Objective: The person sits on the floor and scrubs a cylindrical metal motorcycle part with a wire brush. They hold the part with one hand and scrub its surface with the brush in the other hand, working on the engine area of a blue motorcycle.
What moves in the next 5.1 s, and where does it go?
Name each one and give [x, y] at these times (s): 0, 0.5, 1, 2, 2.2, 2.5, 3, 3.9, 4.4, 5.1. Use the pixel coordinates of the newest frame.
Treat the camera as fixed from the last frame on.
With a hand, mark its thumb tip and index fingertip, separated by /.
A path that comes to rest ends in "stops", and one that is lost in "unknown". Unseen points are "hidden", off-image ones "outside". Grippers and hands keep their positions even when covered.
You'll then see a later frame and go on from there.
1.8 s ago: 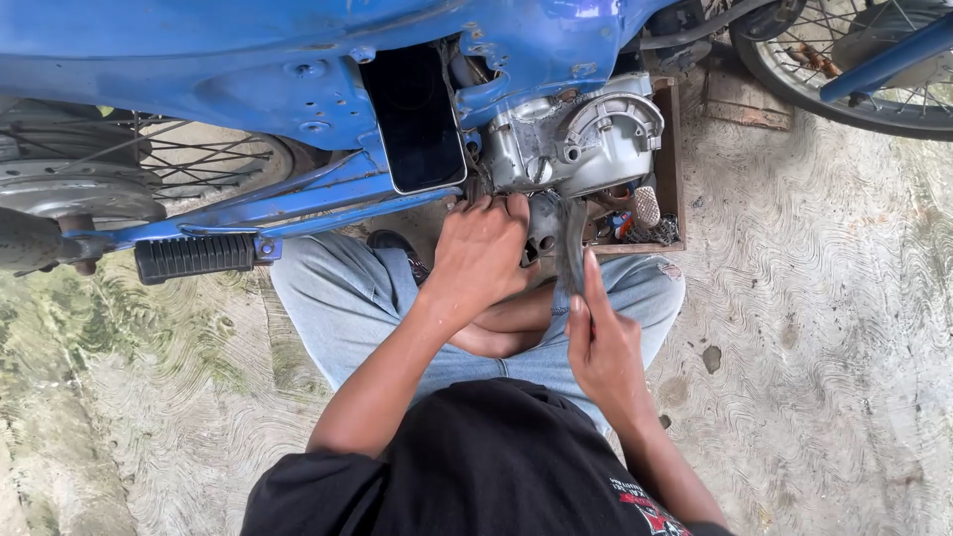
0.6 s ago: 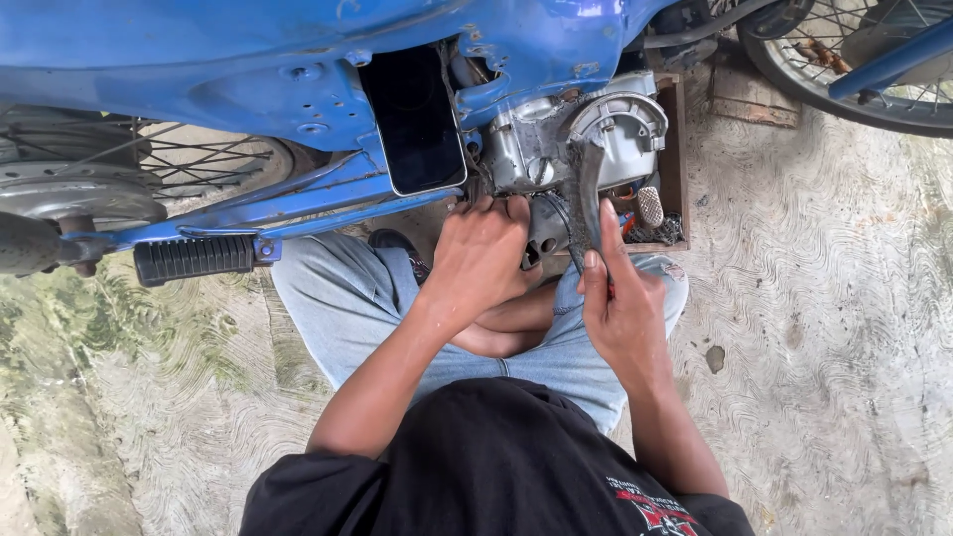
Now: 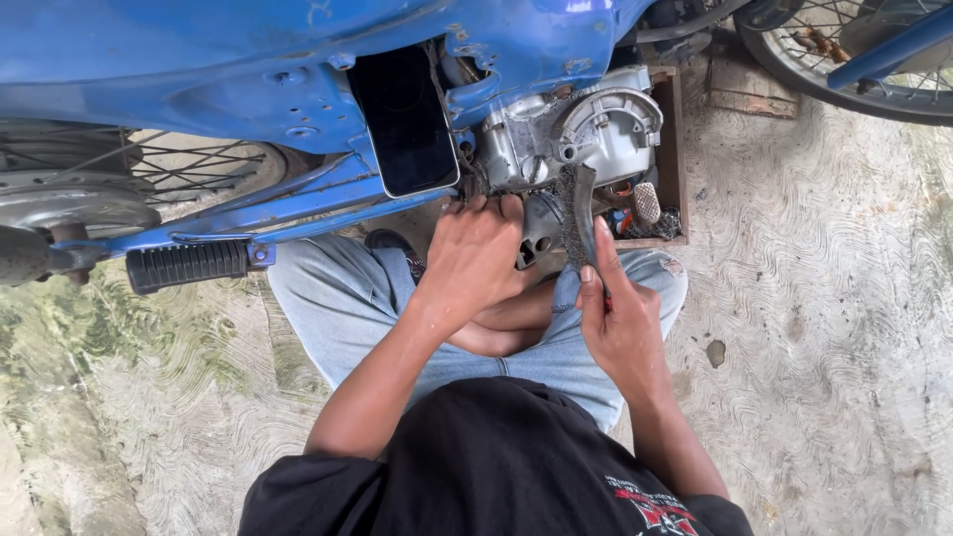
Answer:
wire brush with red handle: [584, 238] [588, 266] [587, 260] [585, 268] [588, 252] [587, 279] [587, 281] [583, 240] [589, 266] [584, 251]
left hand: [539, 268]/[502, 224] [531, 267]/[505, 204] stops
right hand: [590, 271]/[598, 215] [590, 297]/[600, 245] [589, 290]/[600, 237] [592, 299]/[600, 247] [591, 284]/[600, 230] [592, 309]/[600, 261] [593, 315]/[600, 262] [588, 276]/[600, 217] [595, 299]/[603, 241] [591, 286]/[598, 227]

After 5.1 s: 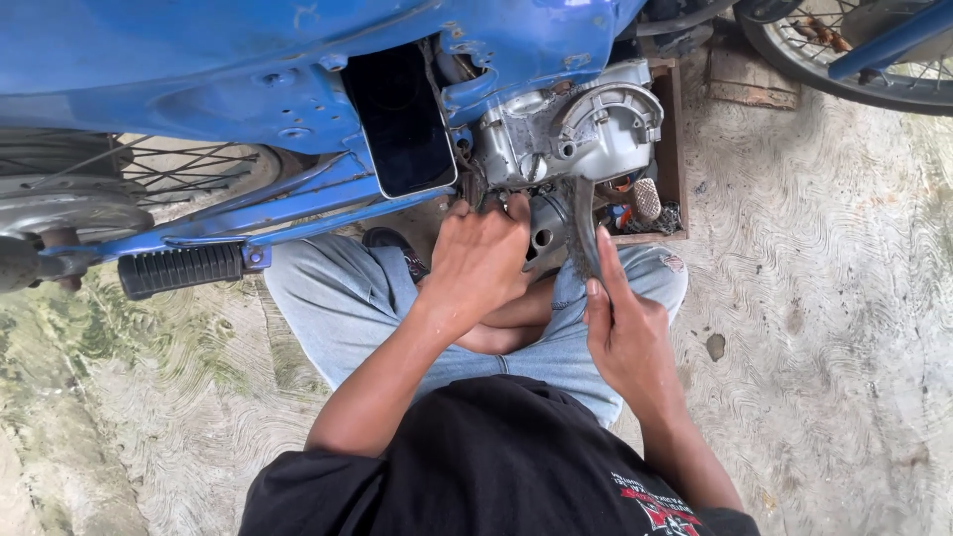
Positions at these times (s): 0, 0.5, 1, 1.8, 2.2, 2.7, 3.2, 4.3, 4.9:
wire brush with red handle: [587, 249] [590, 272] [589, 276] [581, 260] [590, 264] [585, 257] [583, 263] [587, 227] [582, 197]
left hand: [526, 269]/[510, 205] [527, 268]/[508, 205] [497, 225]/[517, 187] [548, 244]/[519, 174] [541, 247]/[508, 195] [512, 246]/[520, 180] [497, 219]/[528, 179] [509, 248]/[516, 185] [513, 251]/[514, 187]
right hand: [594, 284]/[601, 225] [597, 308]/[604, 252] [596, 311]/[604, 256] [583, 293]/[592, 239] [596, 297]/[605, 242] [593, 290]/[596, 233] [590, 302]/[596, 246] [591, 260]/[610, 202] [587, 235]/[601, 175]

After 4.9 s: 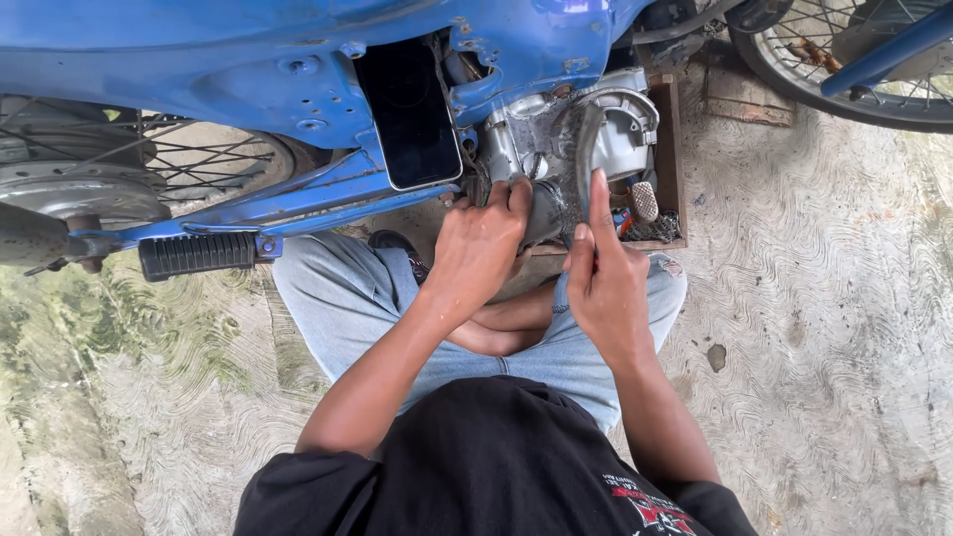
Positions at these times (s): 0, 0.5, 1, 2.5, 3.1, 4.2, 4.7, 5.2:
wire brush with red handle: [581, 191] [576, 262] [585, 220] [579, 268] [558, 259] [573, 233] [579, 242] [560, 268]
left hand: [513, 249]/[515, 185] [518, 255]/[513, 185] [516, 250]/[504, 189] [544, 228]/[512, 176] [536, 215]/[502, 171] [510, 204]/[506, 177] [508, 213]/[503, 179] [508, 224]/[502, 181]
right hand: [585, 228]/[598, 169] [581, 295]/[592, 244] [579, 254]/[591, 196] [582, 299]/[593, 251] [566, 291]/[573, 240] [577, 268]/[590, 212] [580, 276]/[594, 224] [564, 298]/[579, 248]

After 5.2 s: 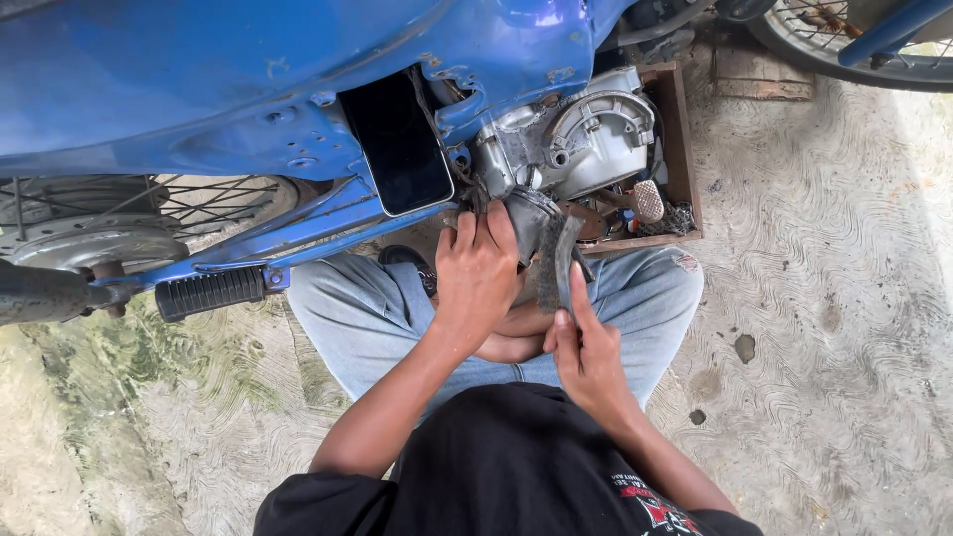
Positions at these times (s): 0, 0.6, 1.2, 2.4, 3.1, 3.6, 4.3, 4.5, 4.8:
wire brush with red handle: [558, 283] [579, 236] [583, 244] [585, 264] [565, 249] [568, 233] [574, 268] [577, 245] [582, 256]
left hand: [504, 241]/[492, 200] [505, 243]/[495, 200] [509, 248]/[497, 200] [533, 253]/[509, 194] [500, 225]/[503, 198] stops
right hand: [565, 313]/[575, 262] [585, 266]/[596, 213] [588, 273]/[596, 224] [588, 295]/[601, 249] [572, 281]/[579, 227] [575, 266]/[583, 205] [581, 302]/[587, 247] [590, 281]/[592, 221] [592, 287]/[593, 227]

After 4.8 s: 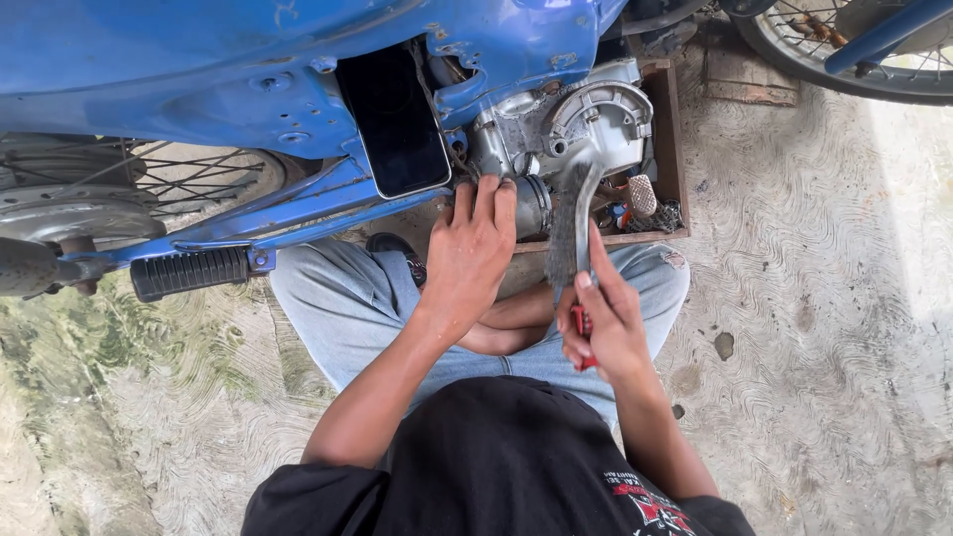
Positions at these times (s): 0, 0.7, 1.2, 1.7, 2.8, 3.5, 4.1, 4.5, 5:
wire brush with red handle: [576, 244] [573, 216] [574, 210] [572, 212] [560, 265] [560, 241] [554, 226] [555, 262] [563, 268]
right hand: [586, 275]/[589, 215] [584, 248]/[592, 190] [586, 240]/[589, 181] [584, 242]/[586, 186] [564, 297]/[578, 241] [565, 276]/[574, 224] [559, 256]/[572, 199] [558, 291]/[570, 238] [569, 294]/[575, 245]

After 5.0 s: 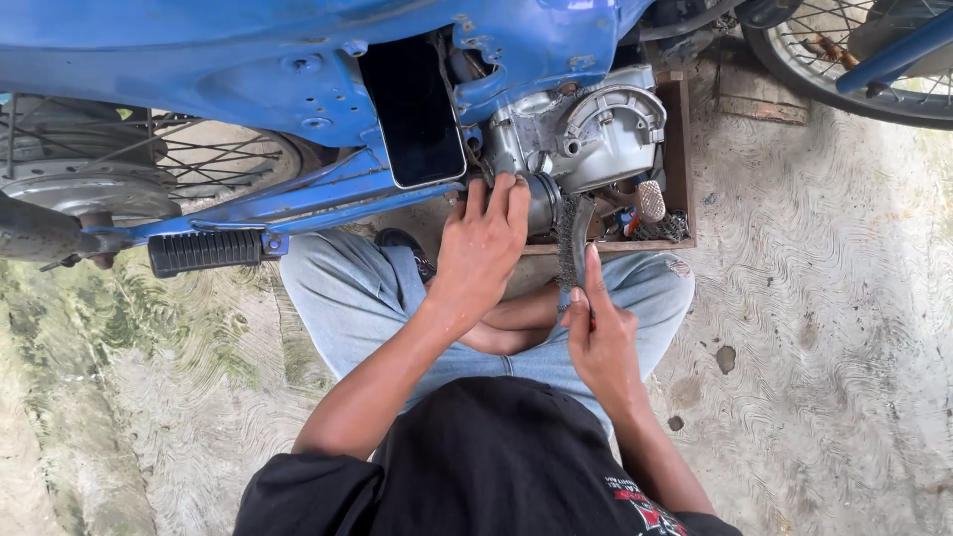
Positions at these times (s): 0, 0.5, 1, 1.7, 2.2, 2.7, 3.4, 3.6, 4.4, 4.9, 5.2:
wire brush with red handle: [575, 265] [563, 263] [582, 207] [580, 207] [588, 186] [597, 186] [582, 186] [574, 234] [585, 310] [587, 320] [588, 309]
cylindrical metal piston: [538, 204] [539, 200] [536, 203] [538, 196] [540, 199] [537, 197] [536, 197] [535, 200] [570, 213] [564, 207] [565, 203]
left hand: [506, 199]/[515, 182] [500, 209]/[517, 179] [494, 215]/[514, 177] [503, 202]/[516, 173] [508, 198]/[518, 175] [508, 194]/[515, 172] [503, 193]/[515, 173] [505, 194]/[514, 178] [572, 240]/[554, 192] [547, 239]/[549, 158] [552, 235]/[555, 173]
right hand: [579, 292]/[588, 242] [563, 291]/[582, 244] [578, 236]/[606, 181] [577, 241]/[596, 189] [582, 220]/[610, 157] [595, 225]/[618, 162] [580, 222]/[601, 159] [575, 266]/[590, 216] [570, 338]/[595, 303] [578, 342]/[599, 312] [579, 331]/[598, 301]

